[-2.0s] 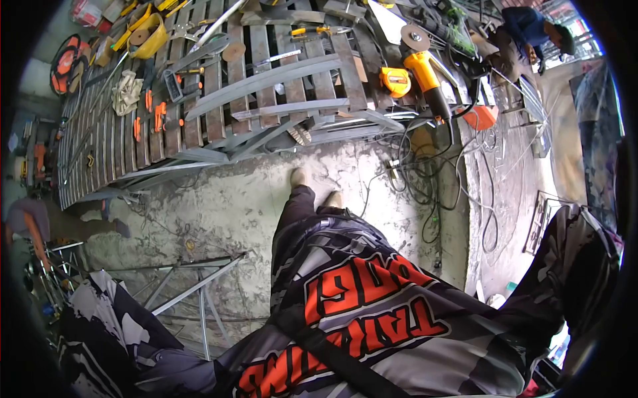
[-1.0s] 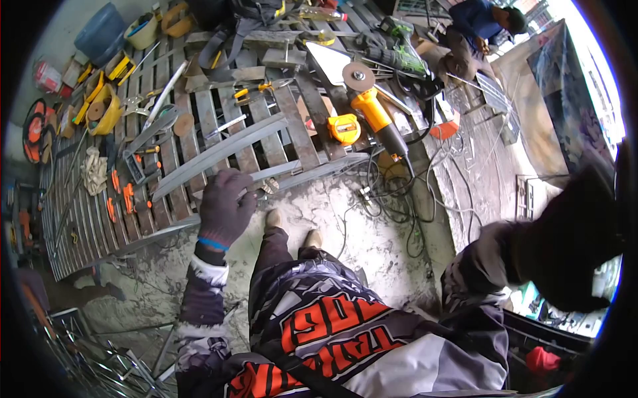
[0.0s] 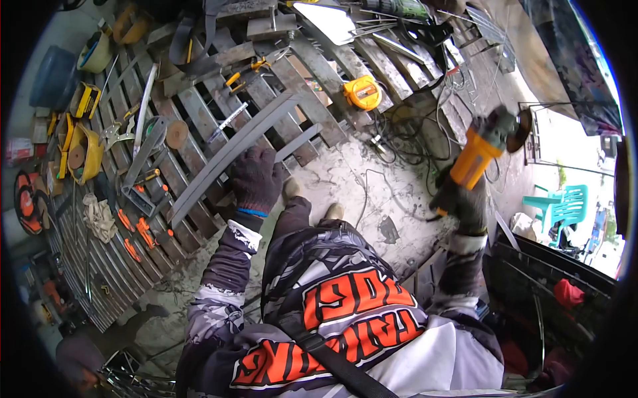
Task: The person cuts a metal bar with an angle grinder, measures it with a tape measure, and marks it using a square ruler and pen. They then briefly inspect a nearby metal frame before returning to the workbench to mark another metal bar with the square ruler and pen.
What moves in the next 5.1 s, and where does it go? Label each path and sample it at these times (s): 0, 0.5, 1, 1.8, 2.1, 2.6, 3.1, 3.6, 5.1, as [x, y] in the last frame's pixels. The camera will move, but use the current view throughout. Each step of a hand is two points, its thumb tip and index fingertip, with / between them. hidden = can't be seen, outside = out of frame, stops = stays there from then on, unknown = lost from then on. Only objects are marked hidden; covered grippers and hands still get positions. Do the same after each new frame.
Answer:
yellow and black angle grinder: [476, 159] [440, 220] [451, 205] [439, 201] [445, 208] [444, 199] [426, 192] [400, 192] [379, 181]
short gray metal bar: [281, 154] [281, 156] [269, 165] [269, 165] [269, 165] [269, 165] [269, 165] [260, 180] [303, 157]
left hand: [275, 167]/[270, 157] [279, 168]/[272, 154] [425, 264]/[429, 234] [391, 253]/[399, 217] [407, 255]/[416, 221] [400, 247]/[400, 214] [413, 248]/[402, 216] [295, 162]/[289, 146] [302, 165]/[297, 152]
right hand: [448, 184]/[450, 170] [417, 247]/[421, 235] [425, 242]/[431, 207] [443, 199]/[432, 182] [454, 200]/[441, 180] [451, 196]/[442, 176] [425, 191]/[417, 174] [394, 191]/[399, 167] [370, 200]/[372, 164]

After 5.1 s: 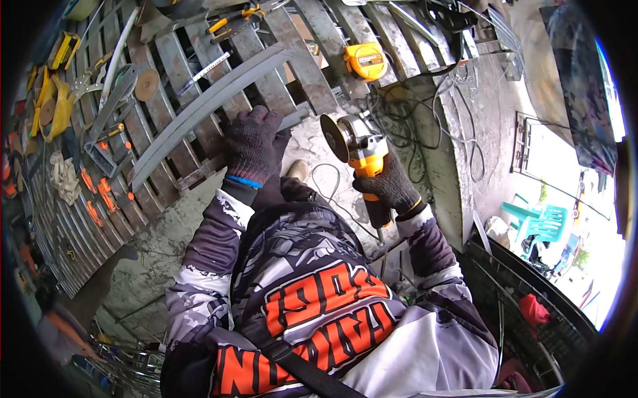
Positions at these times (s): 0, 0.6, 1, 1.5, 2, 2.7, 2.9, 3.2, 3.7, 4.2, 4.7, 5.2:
yellow and black angle grinder: [368, 163] [426, 140] [452, 167] [418, 163] [366, 158] [361, 164] [362, 164] [361, 162] stops
short gray metal bar: [284, 123] [247, 141] [247, 141] [247, 141] [286, 120] stops
left hand: [283, 133]/[278, 116] [357, 217]/[369, 190] [385, 212]/[390, 197] [336, 175]/[336, 161] [283, 132]/[279, 115] [284, 136]/[274, 122] [283, 138]/[273, 125] [283, 139]/[277, 120] stops
right hand: [355, 183]/[362, 143] [428, 141]/[412, 117] [464, 162]/[452, 141] [410, 170]/[406, 144] [353, 179]/[359, 147] [348, 184]/[356, 142] [348, 184]/[356, 140] [348, 183]/[357, 138] [348, 178]/[354, 135] stops

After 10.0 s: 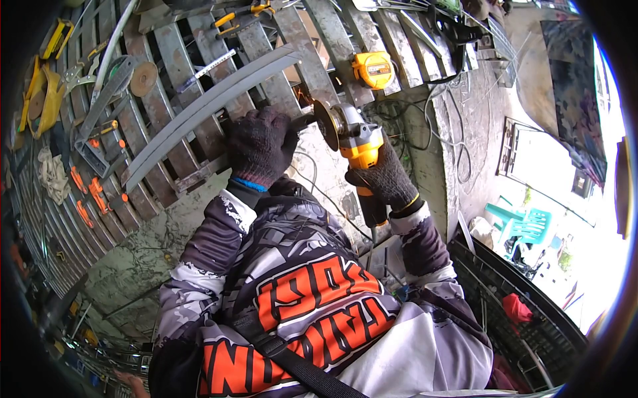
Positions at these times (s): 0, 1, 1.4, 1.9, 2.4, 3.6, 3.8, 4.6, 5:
yellow and black angle grinder: [361, 155] [361, 151] [362, 151] [375, 151] [366, 164] [354, 164] [352, 164] [356, 161] [356, 160]
right hand: [348, 176]/[360, 131] [347, 173]/[357, 128] [349, 173]/[358, 129] [359, 169]/[366, 136] [352, 183]/[361, 146] [340, 183]/[353, 139] stops

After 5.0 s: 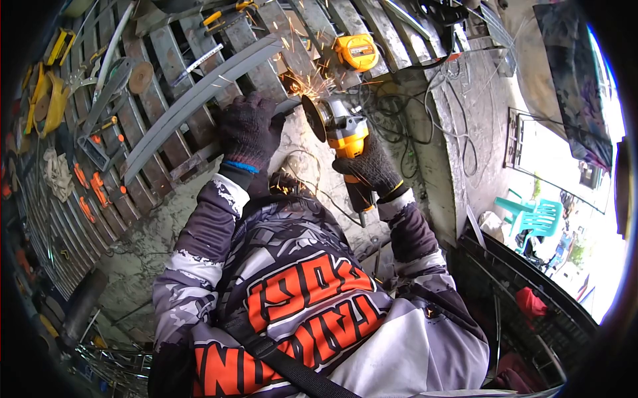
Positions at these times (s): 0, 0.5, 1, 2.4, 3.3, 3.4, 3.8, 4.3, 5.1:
yellow and black angle grinder: [348, 145] [347, 141] [348, 139] [347, 131] [351, 156] [350, 155] [350, 153] [350, 150] [348, 144]
right hand: [334, 166]/[348, 124] [333, 162]/[351, 118] [334, 158]/[348, 117] [333, 153]/[344, 110] [339, 175]/[350, 131] [338, 174]/[349, 130] [337, 169]/[347, 134] [337, 170]/[347, 127] [335, 164]/[346, 126]

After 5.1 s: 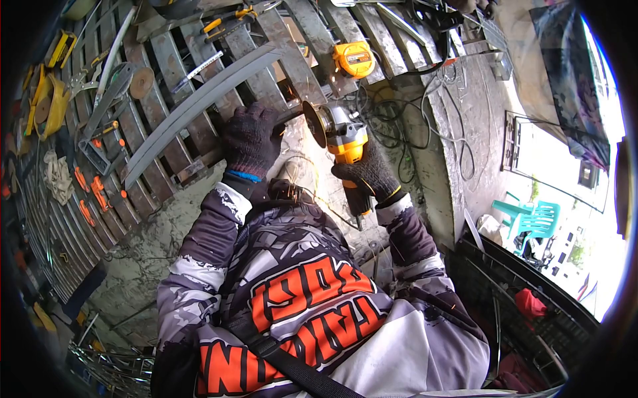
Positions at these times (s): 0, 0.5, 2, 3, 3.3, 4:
yellow and black angle grinder: [347, 150] [346, 148] [345, 144] [352, 164] [346, 159] [345, 158]
right hand: [334, 169]/[344, 132] [333, 167]/[346, 131] [333, 164]/[346, 126] [338, 182]/[349, 139] [334, 176]/[344, 133] [335, 177]/[343, 132]

